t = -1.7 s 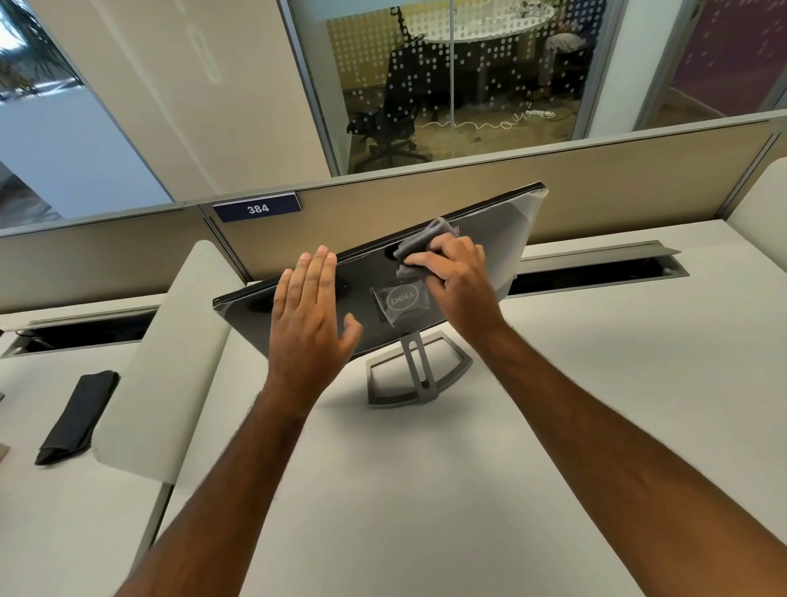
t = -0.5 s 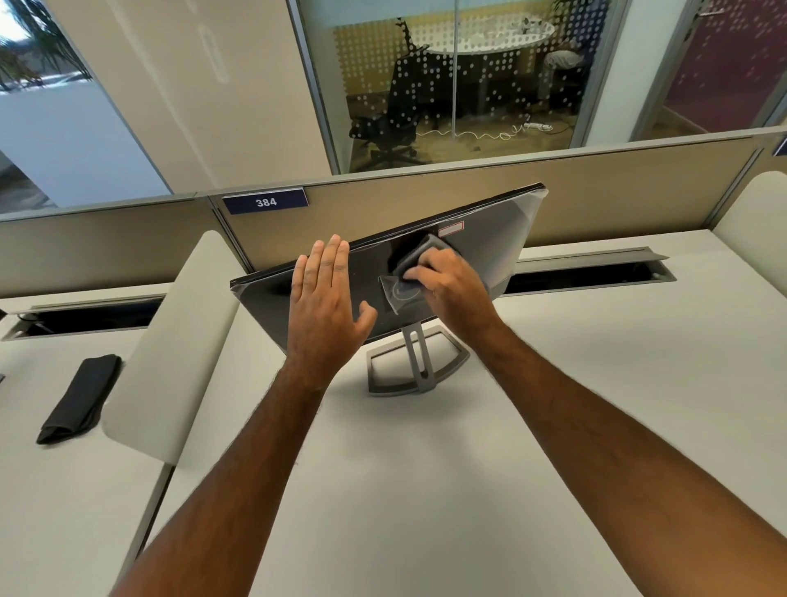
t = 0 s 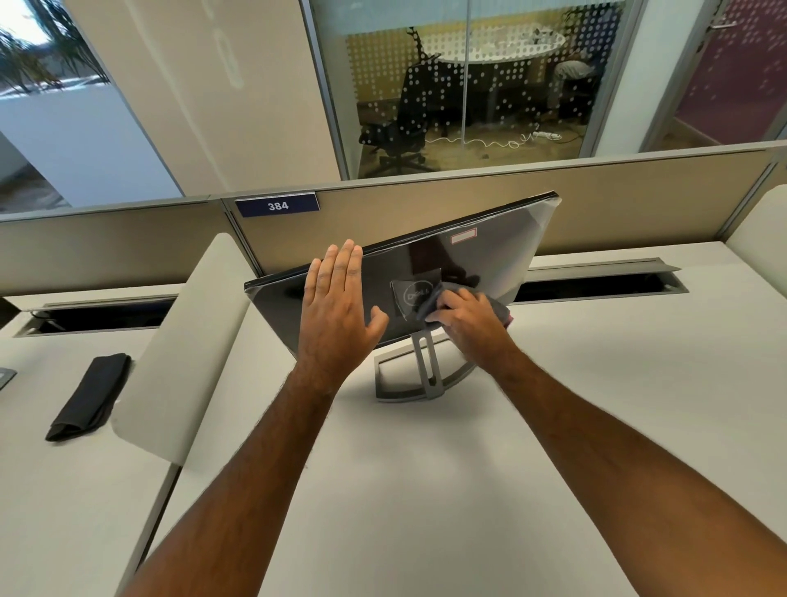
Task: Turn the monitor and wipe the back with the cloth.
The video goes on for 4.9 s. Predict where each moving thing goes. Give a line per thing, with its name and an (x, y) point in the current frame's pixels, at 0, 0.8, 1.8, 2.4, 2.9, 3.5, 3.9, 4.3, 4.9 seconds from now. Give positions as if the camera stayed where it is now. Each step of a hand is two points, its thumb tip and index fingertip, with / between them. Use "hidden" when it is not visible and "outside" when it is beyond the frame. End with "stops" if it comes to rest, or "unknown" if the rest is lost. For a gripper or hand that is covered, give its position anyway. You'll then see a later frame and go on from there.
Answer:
gray cleaning cloth: (467, 303) (445, 298) (428, 344) (419, 349) (410, 356) (407, 364) (402, 373) (414, 377) (433, 325)
left hand: (374, 303)/(351, 250) (375, 303)/(351, 250) (375, 299)/(349, 248) (378, 297)/(351, 247) (377, 296)/(351, 247) (378, 300)/(352, 250) (374, 297)/(352, 249) (349, 304)/(339, 253) (321, 311)/(296, 266)
right hand: (438, 329)/(429, 315) (441, 313)/(440, 303) (431, 322)/(441, 315) (421, 315)/(429, 310) (408, 318)/(416, 314) (400, 326)/(408, 325) (390, 340)/(398, 339) (421, 343)/(428, 339) (432, 321)/(458, 311)

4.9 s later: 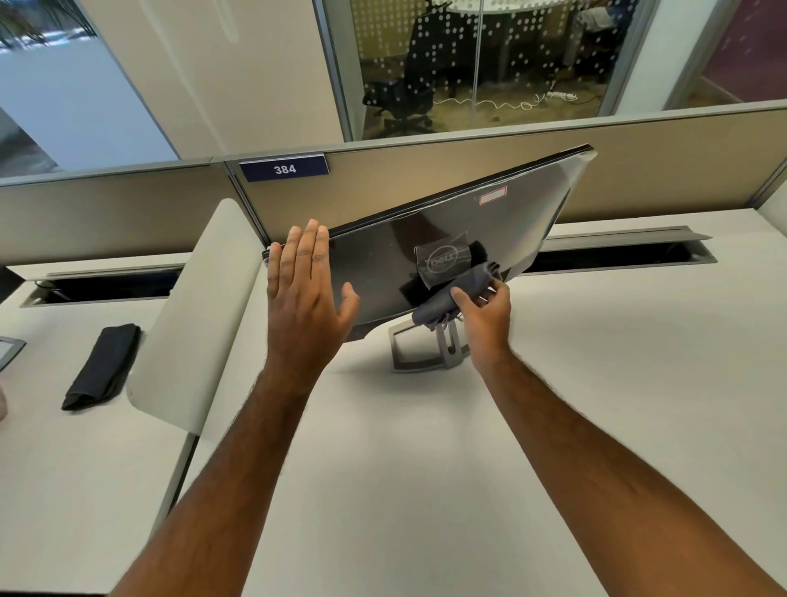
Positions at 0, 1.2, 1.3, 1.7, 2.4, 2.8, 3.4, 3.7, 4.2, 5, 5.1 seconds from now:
gray cleaning cloth: (455, 295) (403, 244) (408, 255) (398, 246) (405, 267) (389, 243) (406, 247) (436, 279) (417, 300) (431, 308) (416, 299)
right hand: (455, 291)/(482, 281) (407, 276)/(399, 253) (410, 281)/(400, 262) (398, 275)/(383, 255) (408, 299)/(392, 282) (391, 277)/(373, 262) (408, 281)/(392, 267) (437, 311)/(422, 295) (428, 335)/(406, 318) (436, 346)/(413, 316) (427, 330)/(404, 303)

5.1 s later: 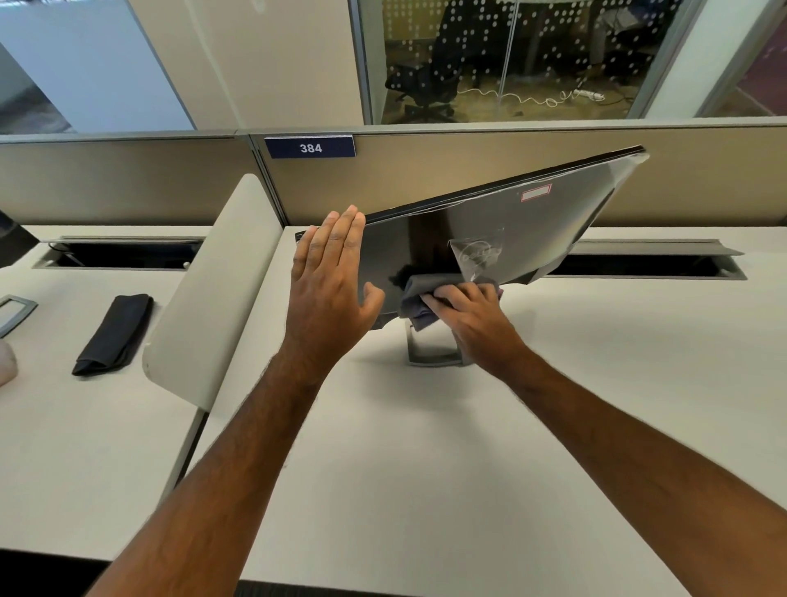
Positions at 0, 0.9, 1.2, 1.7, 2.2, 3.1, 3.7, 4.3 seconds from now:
gray cleaning cloth: (443, 293) (399, 270) (424, 308) (380, 221) (377, 224) (347, 266) (362, 279) (368, 276)
left hand: (368, 279)/(350, 218) (328, 280)/(303, 226) (318, 279)/(304, 227) (305, 274)/(291, 229) (305, 276)/(292, 227) (301, 277)/(291, 226) (306, 280)/(290, 228) (306, 286)/(290, 233)
right hand: (451, 326)/(431, 296) (409, 305)/(388, 278) (429, 340)/(404, 314) (395, 257)/(380, 222) (393, 255)/(379, 223) (352, 300)/(327, 274) (361, 310)/(333, 286) (366, 313)/(336, 292)

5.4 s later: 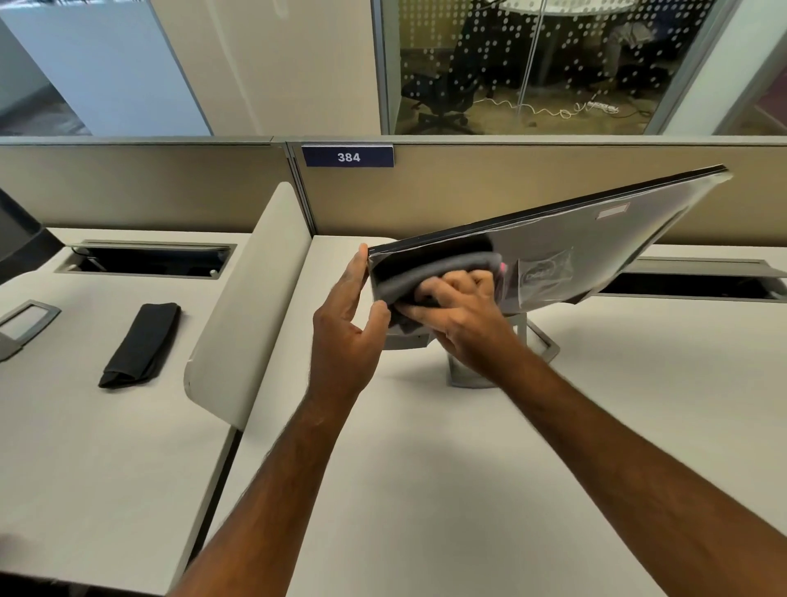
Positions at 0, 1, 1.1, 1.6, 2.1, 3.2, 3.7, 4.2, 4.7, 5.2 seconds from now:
gray cleaning cloth: (437, 278) (463, 304) (451, 297) (449, 320) (423, 336) (417, 345) (417, 344) (453, 358) (476, 350) (432, 351)
left hand: (375, 304)/(360, 250) (369, 307)/(364, 263) (369, 307)/(364, 263) (370, 301)/(363, 261) (372, 302)/(362, 258) (375, 302)/(361, 261) (374, 300)/(361, 260) (376, 308)/(362, 263) (389, 328)/(371, 287) (393, 330)/(372, 288)
right hand: (425, 315)/(404, 300) (464, 341)/(434, 318) (444, 335)/(415, 310) (454, 362)/(421, 329) (420, 369)/(395, 342) (410, 385)/(392, 357) (403, 385)/(388, 357) (467, 366)/(457, 349) (487, 340)/(493, 329) (439, 341)/(450, 329)

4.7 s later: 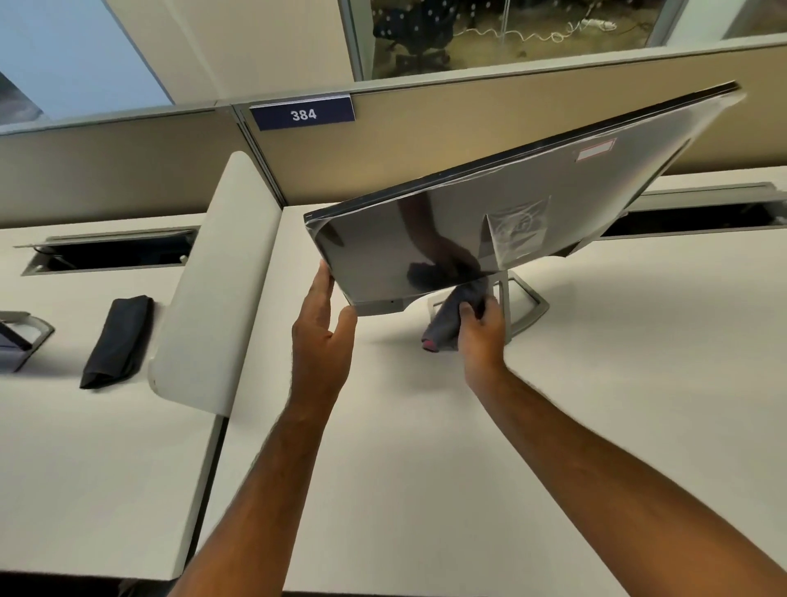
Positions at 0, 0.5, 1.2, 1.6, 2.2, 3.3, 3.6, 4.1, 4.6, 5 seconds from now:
gray cleaning cloth: (454, 315) (408, 321) (403, 323) (460, 361) (587, 287) (539, 283) (600, 291) (581, 258) (593, 286) (524, 287)
left hand: (349, 306)/(326, 262) (354, 308)/(328, 263) (353, 311)/(328, 263) (353, 321)/(322, 273) (531, 250)/(508, 187) (572, 188)/(565, 130) (573, 187)/(565, 129) (572, 187)/(564, 129) (569, 189)/(563, 130) (564, 195)/(561, 133)
right hand: (464, 304)/(471, 291) (413, 310)/(425, 296) (408, 315)/(416, 300) (470, 350)/(465, 332) (596, 282)/(607, 271) (556, 294)/(540, 285) (618, 275)/(610, 269) (583, 253)/(602, 233) (591, 272)/(592, 273) (525, 304)/(527, 278)

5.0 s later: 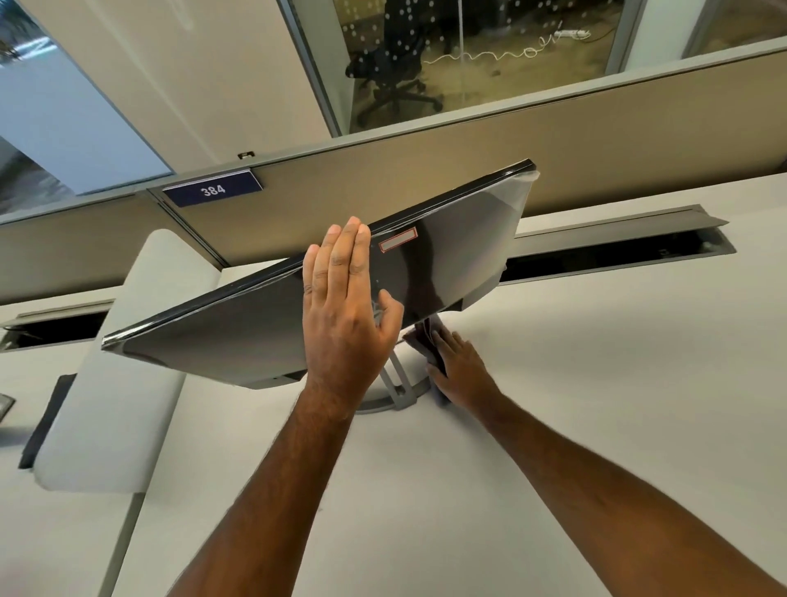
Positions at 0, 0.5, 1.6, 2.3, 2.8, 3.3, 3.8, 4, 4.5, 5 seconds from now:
gray cleaning cloth: (429, 343) (416, 341) (437, 407) (353, 397) (342, 375) (340, 388) (357, 416) (369, 428) (378, 429) (391, 433)
left hand: (376, 284)/(351, 231) (385, 278)/(351, 229) (390, 286)/(355, 227) (309, 473)/(275, 427) (288, 484)/(265, 451) (295, 487)/(265, 452) stops
right hand: (429, 362)/(434, 333) (427, 356)/(421, 330) (450, 423)/(427, 407) (367, 420)/(358, 391) (347, 394)/(347, 368) (348, 416)/(337, 390) (373, 447)/(350, 418) (383, 465)/(364, 432) (393, 435)/(387, 410) (416, 432)/(401, 406)

